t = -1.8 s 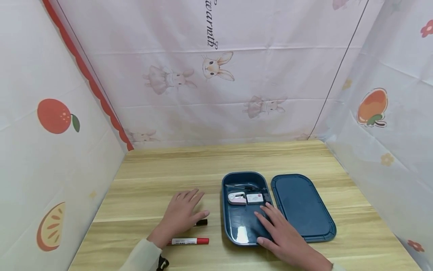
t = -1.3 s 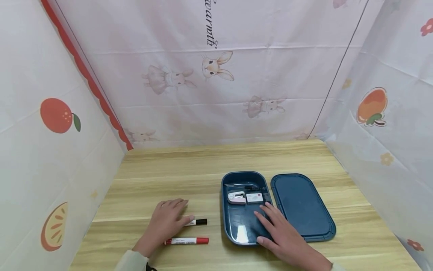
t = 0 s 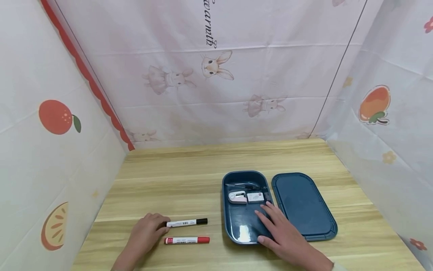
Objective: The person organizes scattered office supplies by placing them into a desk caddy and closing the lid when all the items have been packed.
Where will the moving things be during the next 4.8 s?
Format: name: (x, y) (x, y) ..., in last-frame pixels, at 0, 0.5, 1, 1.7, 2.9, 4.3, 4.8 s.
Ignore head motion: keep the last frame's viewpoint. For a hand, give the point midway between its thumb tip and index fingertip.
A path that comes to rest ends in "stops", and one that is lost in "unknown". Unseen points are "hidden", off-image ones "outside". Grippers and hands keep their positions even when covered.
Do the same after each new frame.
white marker with black cap: (185, 223) (185, 220) (184, 214) (203, 200) (237, 199) (247, 203) (247, 203)
left hand: (167, 225) (165, 225) (166, 219) (186, 204) (219, 200) (230, 201) (230, 202)

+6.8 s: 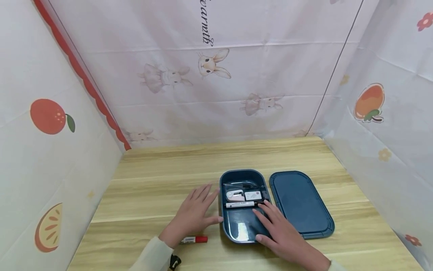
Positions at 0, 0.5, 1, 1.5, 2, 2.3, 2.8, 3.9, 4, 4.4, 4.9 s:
white marker with red cap: (187, 240) (187, 240) (187, 240) (187, 240) (181, 240) (181, 240) (184, 236) (198, 212) (201, 212) (218, 207) (238, 207)
left hand: (218, 203) (207, 212) (189, 218) (174, 229) (167, 239) (166, 242) (166, 241) (180, 217) (182, 217) (199, 212) (222, 210)

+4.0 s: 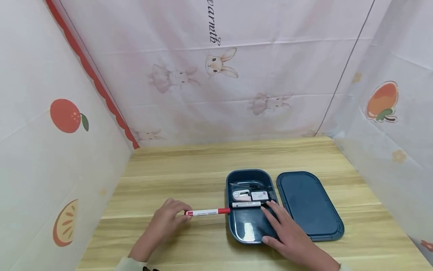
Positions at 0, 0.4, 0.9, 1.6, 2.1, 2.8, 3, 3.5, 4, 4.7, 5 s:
white marker with red cap: (207, 212) (224, 208) (244, 208) (253, 209) stops
left hand: (189, 215) (205, 211) (228, 209) (237, 208) (236, 210) (235, 207) (237, 208) (250, 200) (284, 190) (307, 208) (301, 209)

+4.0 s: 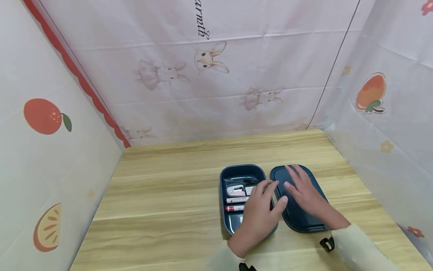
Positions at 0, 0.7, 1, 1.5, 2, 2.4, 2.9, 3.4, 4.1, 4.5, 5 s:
dark blue plastic lid: (302, 197) (302, 197) (301, 196) (301, 198) (301, 199) (303, 200) (305, 200) (305, 200) (303, 188) (296, 183) (275, 185)
left hand: (279, 188) (301, 204) (296, 204) (290, 203) (288, 207) (290, 206) (290, 204) (291, 205) (284, 196) (276, 194) (257, 200)
right hand: (282, 174) (296, 161) (297, 162) (292, 163) (293, 166) (297, 168) (302, 167) (305, 167) (308, 154) (298, 146) (276, 147)

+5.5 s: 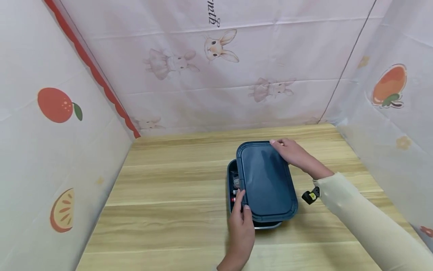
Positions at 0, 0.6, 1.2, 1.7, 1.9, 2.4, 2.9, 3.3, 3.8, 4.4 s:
dark blue plastic lid: (267, 180) (261, 179) (259, 180) (302, 233) (302, 233) (305, 234) (299, 234) (275, 215) (267, 207) (258, 183)
left hand: (243, 196) (239, 200) (232, 199) (235, 194) (240, 195) (270, 241) (256, 232) (233, 201) (227, 183) (230, 194)
right hand: (270, 141) (266, 140) (263, 138) (248, 165) (250, 167) (256, 164) (263, 167) (262, 165) (261, 158) (268, 143)

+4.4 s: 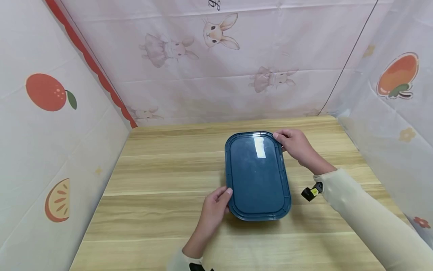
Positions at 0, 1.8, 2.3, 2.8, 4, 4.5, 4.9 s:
dark blue plastic lid: (258, 175) (270, 175) (265, 177) (259, 183) (252, 179) (254, 180) (253, 183)
left hand: (228, 187) (245, 206) (251, 212) (263, 218) (227, 209) stops
right hand: (269, 135) (257, 138) (258, 141) (263, 143) (265, 140) (264, 146) (261, 149)

